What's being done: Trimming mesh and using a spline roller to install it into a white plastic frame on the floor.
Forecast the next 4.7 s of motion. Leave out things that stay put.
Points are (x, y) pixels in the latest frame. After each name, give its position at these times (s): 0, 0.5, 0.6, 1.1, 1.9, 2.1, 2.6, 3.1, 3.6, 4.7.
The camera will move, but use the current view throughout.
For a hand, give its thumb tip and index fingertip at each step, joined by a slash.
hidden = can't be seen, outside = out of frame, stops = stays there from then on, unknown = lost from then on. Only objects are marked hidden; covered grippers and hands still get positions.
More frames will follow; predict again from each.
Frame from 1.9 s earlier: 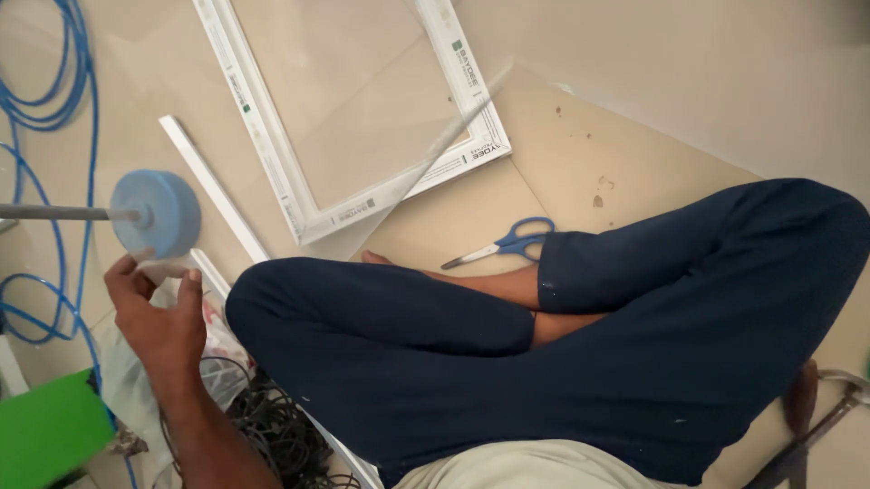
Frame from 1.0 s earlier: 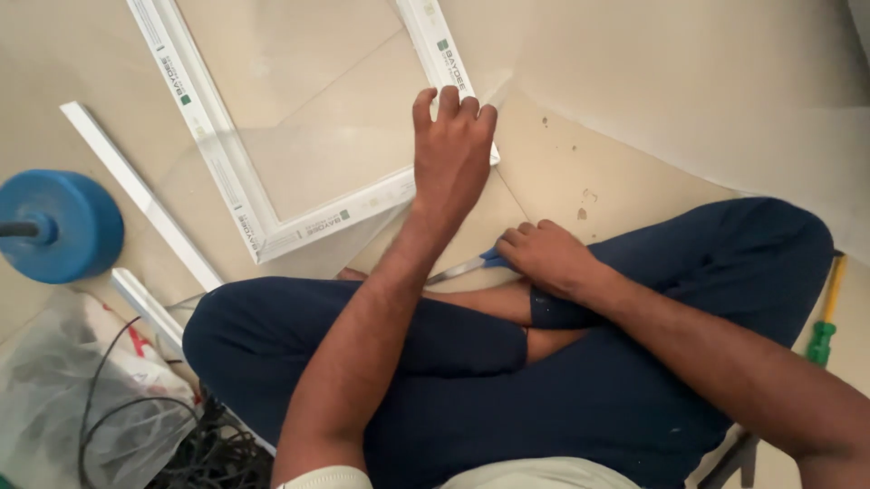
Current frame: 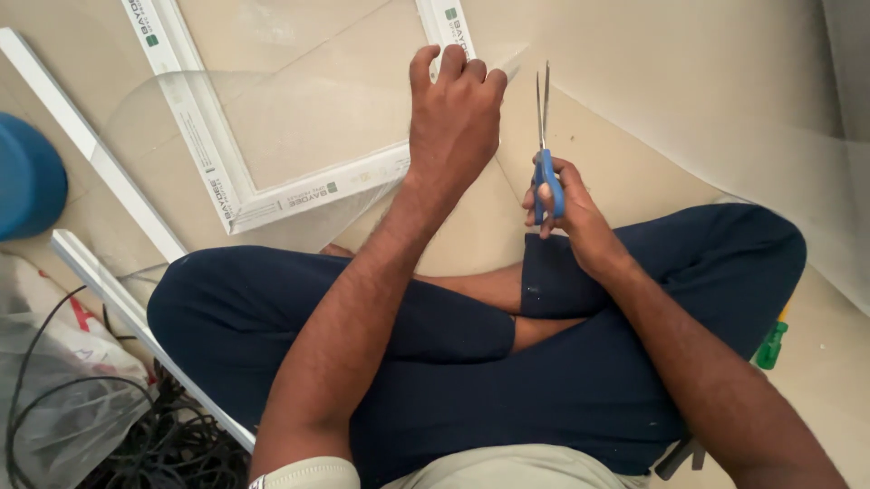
blue-handled scissors: (544, 156) (526, 81) (526, 76) (532, 76) (514, 32) (513, 26) (514, 36) outside outside outside
translucent mesh sheet: (333, 115) (322, 109) (319, 114) (325, 114) (303, 107) (302, 104) (305, 100) (301, 101) (299, 104) (277, 91)
left hand: (492, 94)/(490, 91) (497, 109)/(489, 104) (499, 109)/(490, 106) (487, 109)/(488, 108) (448, 114)/(450, 113) (448, 115)/(449, 114) (417, 112)/(429, 110) (414, 117)/(424, 115) (409, 118)/(415, 118) (375, 132)/(381, 137)
right hand: (541, 186)/(534, 163) (522, 107)/(521, 89) (521, 103)/(521, 82) (525, 114)/(529, 82) (504, 61)/(508, 36) (504, 58)/(506, 31) (501, 74)/(514, 34) (495, 13)/outside (495, 22)/outside outside

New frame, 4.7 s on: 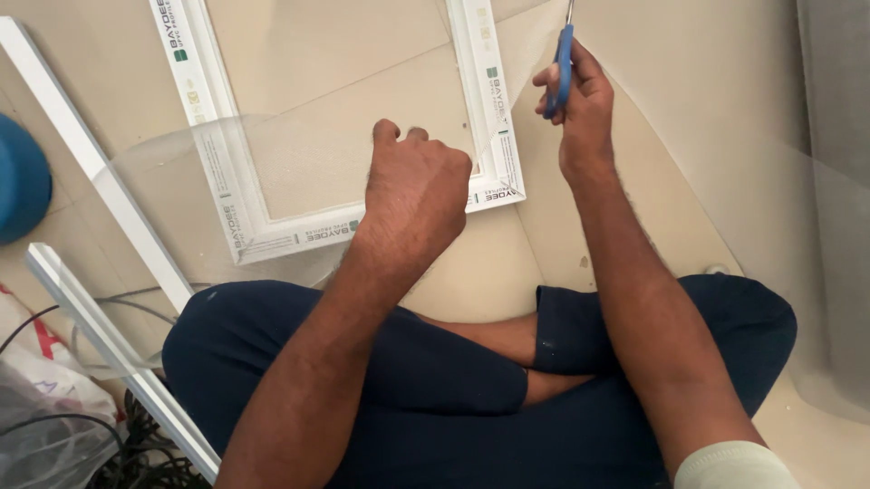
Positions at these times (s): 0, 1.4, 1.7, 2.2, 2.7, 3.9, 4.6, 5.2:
blue-handled scissors: (567, 34) (574, 10) outside outside outside outside outside outside
translucent mesh sheet: (340, 136) (348, 101) (338, 102) (324, 103) (312, 98) (298, 90) (288, 89) (267, 76)
left hand: (435, 191)/(439, 196) (458, 105)/(471, 103) (452, 109)/(463, 108) (428, 114)/(442, 108) (424, 129)/(439, 127) (397, 131)/(412, 133) (392, 124)/(402, 128) (370, 118)/(379, 117)
right hand: (555, 66)/(557, 38) (566, 39)/(559, 15) (569, 21)/(555, 5) (548, 34)/outside outside outside outside outside

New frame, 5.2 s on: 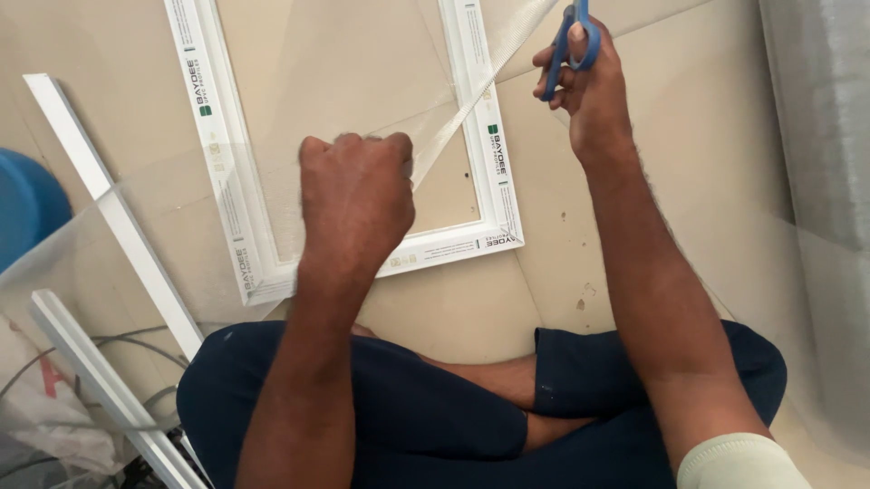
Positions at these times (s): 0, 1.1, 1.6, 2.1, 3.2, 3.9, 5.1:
blue-handled scissors: (575, 19) (583, 21) (618, 114) (642, 119) (600, 70) (597, 35) (600, 23)
translucent mesh sheet: (299, 136) (292, 131) (376, 191) (452, 176) (383, 143) (378, 142) (369, 137)
left hand: (390, 174)/(398, 173) (384, 179)/(392, 177) (462, 269)/(460, 268) (554, 204)/(562, 175) (487, 109)/(496, 105) (485, 133)/(499, 127) (471, 144)/(487, 136)
right hand: (579, 28)/(564, 16) (576, 29)/(579, 15) (608, 147)/(606, 126) (641, 147)/(625, 130) (600, 95)/(588, 80) (604, 37)/(587, 26) (606, 19)/(591, 14)

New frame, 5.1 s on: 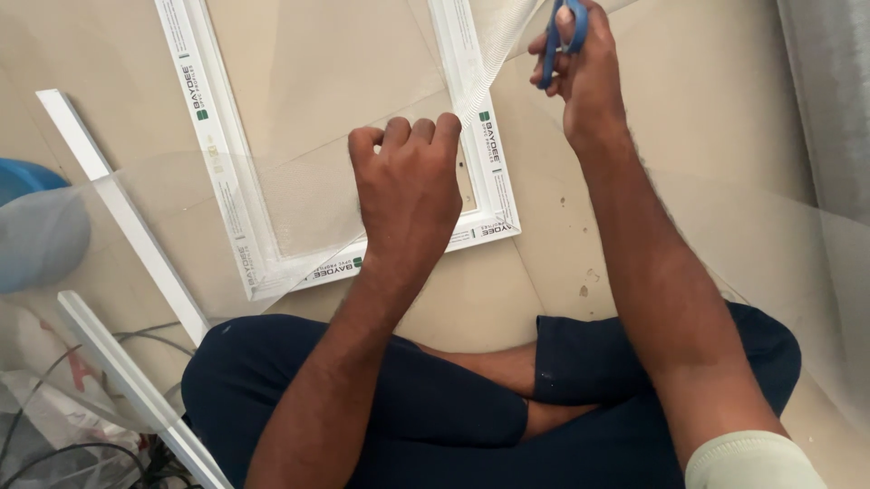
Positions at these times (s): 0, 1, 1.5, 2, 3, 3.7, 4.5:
blue-handled scissors: (564, 16) (558, 14) (560, 0) (563, 1) outside (555, 3) outside
translucent mesh sheet: (326, 149) (319, 149) (317, 144) (310, 148) (273, 147) (268, 150) (275, 153)
left hand: (430, 150)/(445, 140) (420, 165)/(437, 150) (418, 177)/(435, 165) (412, 174)/(429, 160) (371, 177)/(387, 165) (369, 178)/(383, 173) (369, 203)/(380, 199)
right hand: (568, 13)/(556, 8) (546, 3)/outside outside outside outside outside outside

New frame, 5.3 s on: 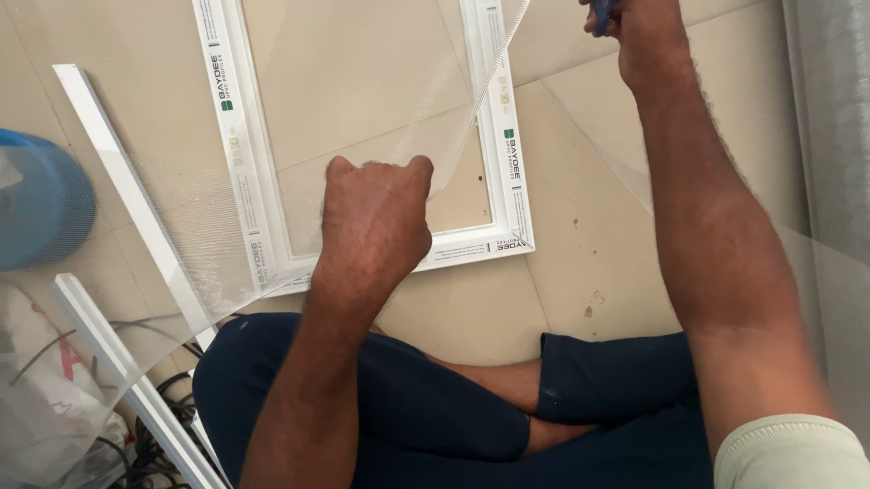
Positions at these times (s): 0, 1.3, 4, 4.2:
blue-handled scissors: (601, 14) (583, 300) (819, 427) (819, 427)
translucent mesh sheet: (313, 149) (373, 177) (791, 267) (791, 267)
large gray mesh roll: (836, 163) (836, 163) (771, 310) (756, 309)
left hand: (398, 208)/(409, 203) (437, 201)/(448, 173) (383, 180)/(339, 128) (659, 339)/(648, 255)
right hand: outside (578, 304)/(577, 271) (784, 442)/(787, 435) (819, 476)/(803, 446)

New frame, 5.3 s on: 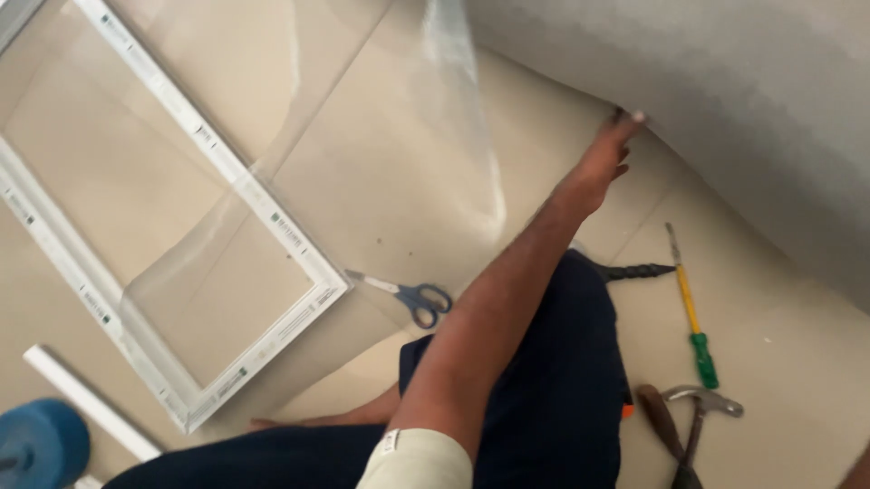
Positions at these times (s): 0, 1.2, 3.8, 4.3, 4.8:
translucent mesh sheet: (340, 204) hidden hidden (204, 257) (254, 333)
large gray mesh roll: (720, 95) (691, 89) stops
right hand: (762, 379)/(750, 350) (502, 211)/(501, 181) unknown

